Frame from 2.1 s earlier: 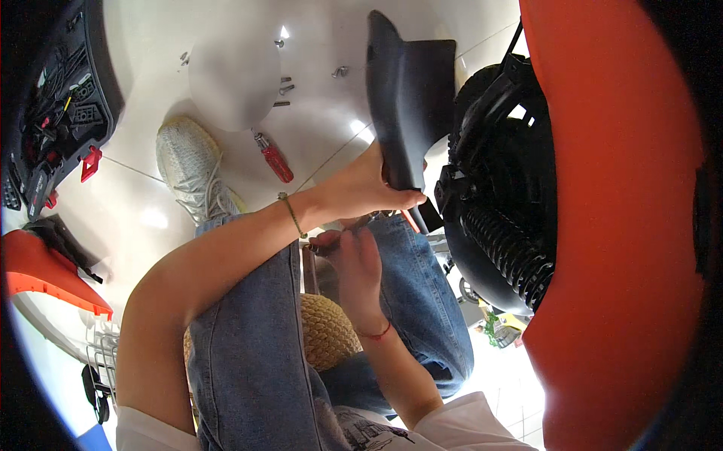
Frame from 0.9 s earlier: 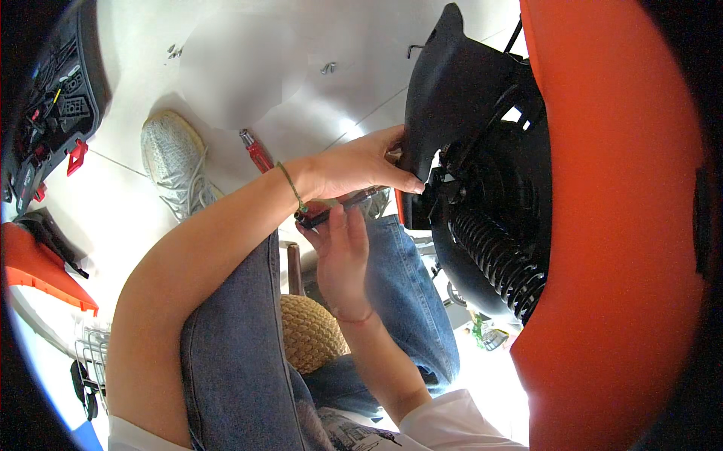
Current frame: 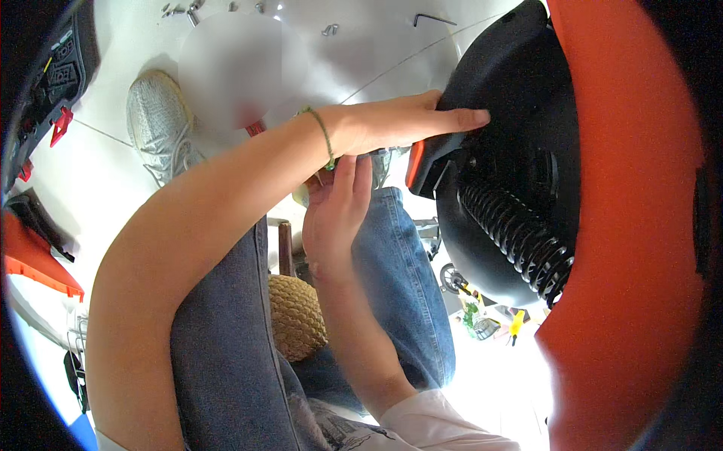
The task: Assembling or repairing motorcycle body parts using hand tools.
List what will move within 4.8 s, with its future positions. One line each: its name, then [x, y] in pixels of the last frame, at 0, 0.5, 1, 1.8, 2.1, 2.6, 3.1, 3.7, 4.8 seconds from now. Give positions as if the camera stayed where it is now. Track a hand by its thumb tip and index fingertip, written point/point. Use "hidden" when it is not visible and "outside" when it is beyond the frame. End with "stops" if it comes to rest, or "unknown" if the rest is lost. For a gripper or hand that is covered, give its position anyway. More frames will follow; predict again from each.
black plastic cover with orange reflector: [480, 85] [476, 78] [464, 105] [483, 77] stops
black L-shaped socket driver with hex bit: [345, 161] [357, 153] [356, 156] [359, 160] [354, 156] [356, 150] [353, 148] [358, 154] [363, 164]
left hand: [485, 123]/[460, 133] [491, 114]/[461, 130] [500, 118]/[460, 149] [325, 150]/[335, 137] [320, 141]/[315, 193] [324, 140]/[329, 175] [322, 159]/[301, 150] [321, 159]/[309, 175] [334, 192]/[310, 168]
right hand: [351, 153]/[341, 142] [357, 151]/[347, 137] [355, 154]/[339, 148] [363, 159]/[354, 138] [368, 154]/[360, 131] [379, 145]/[360, 124] [387, 136]/[363, 118] [391, 142]/[364, 121] [407, 138]/[374, 133]

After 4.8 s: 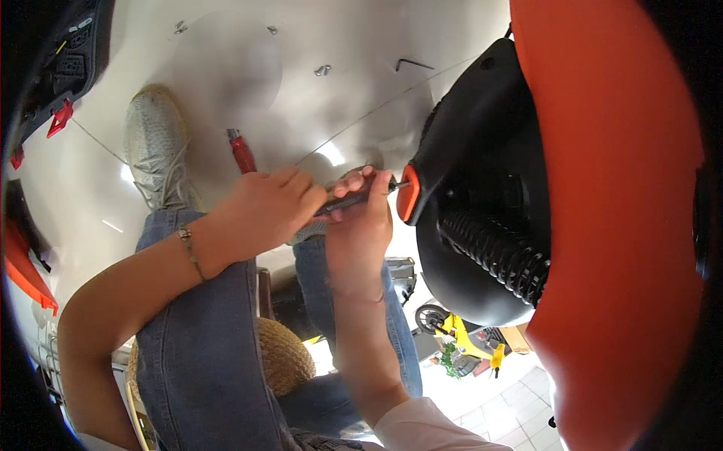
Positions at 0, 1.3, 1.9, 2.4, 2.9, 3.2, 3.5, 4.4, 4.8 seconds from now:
black plastic cover with orange reflector: [461, 122] [461, 122] [461, 122] [461, 122] [461, 122] [461, 122] [461, 122] [461, 122] [478, 110]
black L-shaped socket driver with hex bit: [354, 198] [355, 190] [349, 192] [349, 195] [351, 185] [349, 187] [350, 186] [290, 234] [319, 293]
left hand: [327, 225]/[304, 202] [326, 176]/[321, 220] [329, 217]/[296, 199] [318, 184]/[306, 235] [322, 173]/[328, 214] [318, 171]/[320, 213] [330, 170]/[330, 208] [371, 128]/[356, 107] [499, 132]/[461, 89]
right hand: [394, 175]/[364, 171] [385, 178]/[357, 174] [385, 178]/[361, 172] [383, 182]/[363, 173] [386, 178]/[359, 168] [384, 177]/[363, 170] [385, 175]/[363, 168] [304, 216]/[292, 219] [308, 290]/[300, 288]

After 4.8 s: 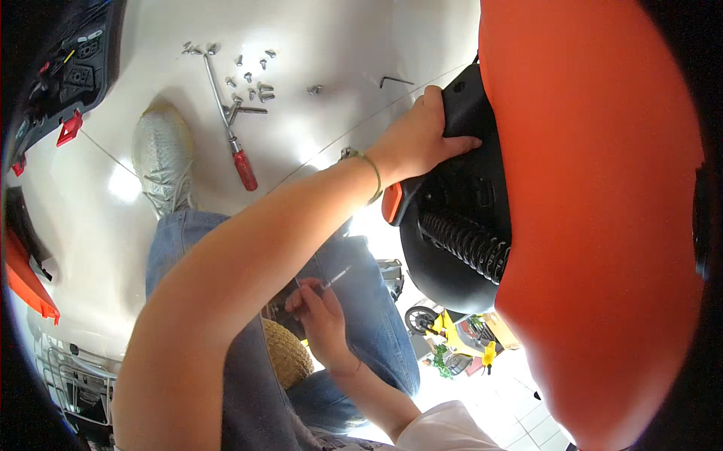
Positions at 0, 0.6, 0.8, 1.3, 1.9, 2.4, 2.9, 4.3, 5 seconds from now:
black plastic cover with orange reflector: [452, 124] [431, 145] stops
black L-shaped socket driver with hex bit: [316, 290] [319, 316] [307, 336] [316, 332] [311, 348] [277, 321] [273, 315] [283, 268] [285, 267]
left hand: [470, 143]/[437, 106] [249, 221]/[247, 216] [249, 223]/[247, 212] [241, 186]/[244, 173] [192, 170]/[198, 148] [78, 151]/[71, 116] [97, 124]/[95, 105] [119, 3]/outside [116, 7]/outside
right hand: [306, 287]/[299, 286] [316, 322]/[308, 305] [308, 342]/[291, 323] [316, 346]/[296, 331] [310, 357]/[293, 350] [277, 332]/[280, 339] [276, 329]/[280, 338] [284, 281]/[283, 287] [284, 281]/[285, 290]

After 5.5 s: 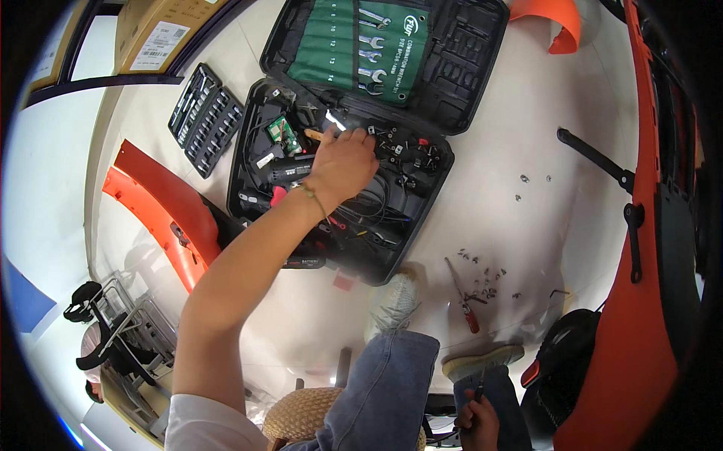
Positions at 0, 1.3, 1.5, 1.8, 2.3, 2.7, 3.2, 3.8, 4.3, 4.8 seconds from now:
black L-shaped socket driver with hex bit: [478, 396] [479, 395] [478, 396] [479, 397] [478, 396] [474, 399] [461, 407] [477, 408] stops
small black screw: hidden hidden hidden hidden [401, 151] [444, 271] [456, 318] [482, 367] stops
left hand: [370, 161]/[368, 140] [379, 144]/[375, 134] [370, 141]/[369, 133] [371, 144]/[376, 139] [390, 154]/[393, 151] [438, 271]/[436, 263] [448, 320]/[452, 309] [474, 367]/[481, 361] [471, 367]/[484, 363] [467, 374]/[482, 366]
right hand: [475, 402]/[473, 404] [473, 402]/[473, 405] [474, 402]/[474, 405] [475, 403]/[474, 407] [474, 403]/[472, 406] [470, 404]/[465, 402] [455, 413]/[453, 399] [472, 426]/[479, 405] stops

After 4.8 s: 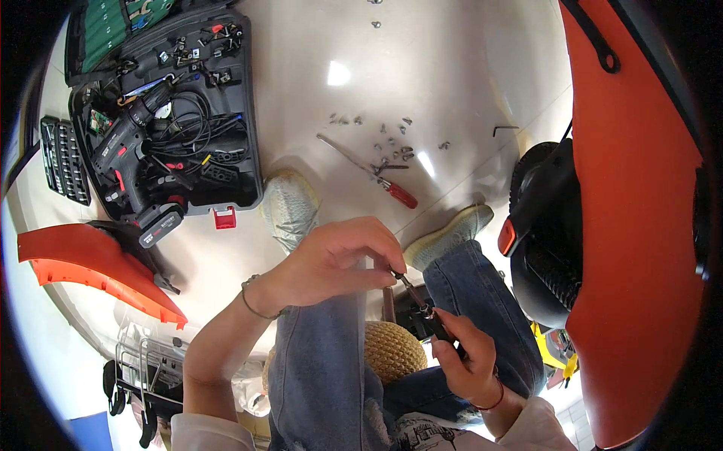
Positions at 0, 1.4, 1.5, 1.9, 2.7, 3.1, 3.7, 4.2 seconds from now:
black L-shaped socket driver with hex bit: [436, 324] [435, 304] [432, 303] [429, 293] [430, 282] [434, 286] [429, 286] [435, 284]
black cordless drill: [122, 160] [122, 160] [122, 160] [136, 163] [227, 206] [203, 212] stops
hex key set in red holder: [120, 180] [120, 180] [120, 180] [120, 180] [120, 180] [120, 180] [127, 212] [136, 238]
small green circuit board: [99, 122] [99, 122] [99, 122] [99, 122] [99, 122] [99, 122] [99, 122] [101, 199]
bundle of black cables: [183, 129] [183, 129] [183, 129] [183, 129] [183, 129] [183, 129] [172, 141] [160, 184]
left hand: [384, 284]/[399, 267] [226, 218]/[219, 203] [159, 228]/[141, 218] [162, 195]/[147, 196] [251, 237]/[237, 235] [157, 209]/[144, 193] [144, 160]/[148, 144] [149, 218]/[145, 206]
right hand: [434, 347]/[435, 312] [439, 314]/[433, 296] [436, 313]/[432, 294] [435, 302]/[428, 286] [437, 293]/[430, 283] [442, 294]/[435, 289] [439, 294]/[432, 296] [443, 292]/[435, 289]

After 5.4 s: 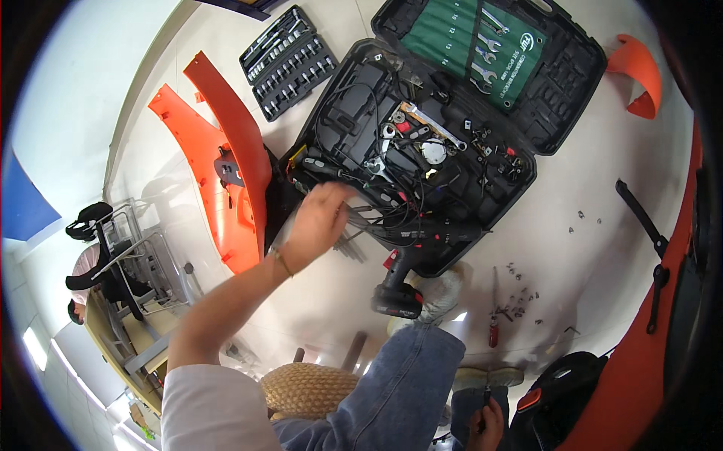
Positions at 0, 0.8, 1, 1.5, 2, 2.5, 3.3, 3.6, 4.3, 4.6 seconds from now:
wooden-handled tool: [419, 120] [419, 120] [419, 120] [419, 120] [419, 120] [419, 120] [419, 120] [419, 120] [419, 120] [426, 135]
left hand: [342, 208]/[353, 192] [359, 184]/[373, 177] [361, 196]/[361, 199] [397, 174]/[422, 152] [416, 164]/[432, 147] [396, 159]/[405, 142] [400, 145]/[406, 134] [421, 142]/[441, 129] [389, 166]/[402, 147] [407, 150]/[419, 131]

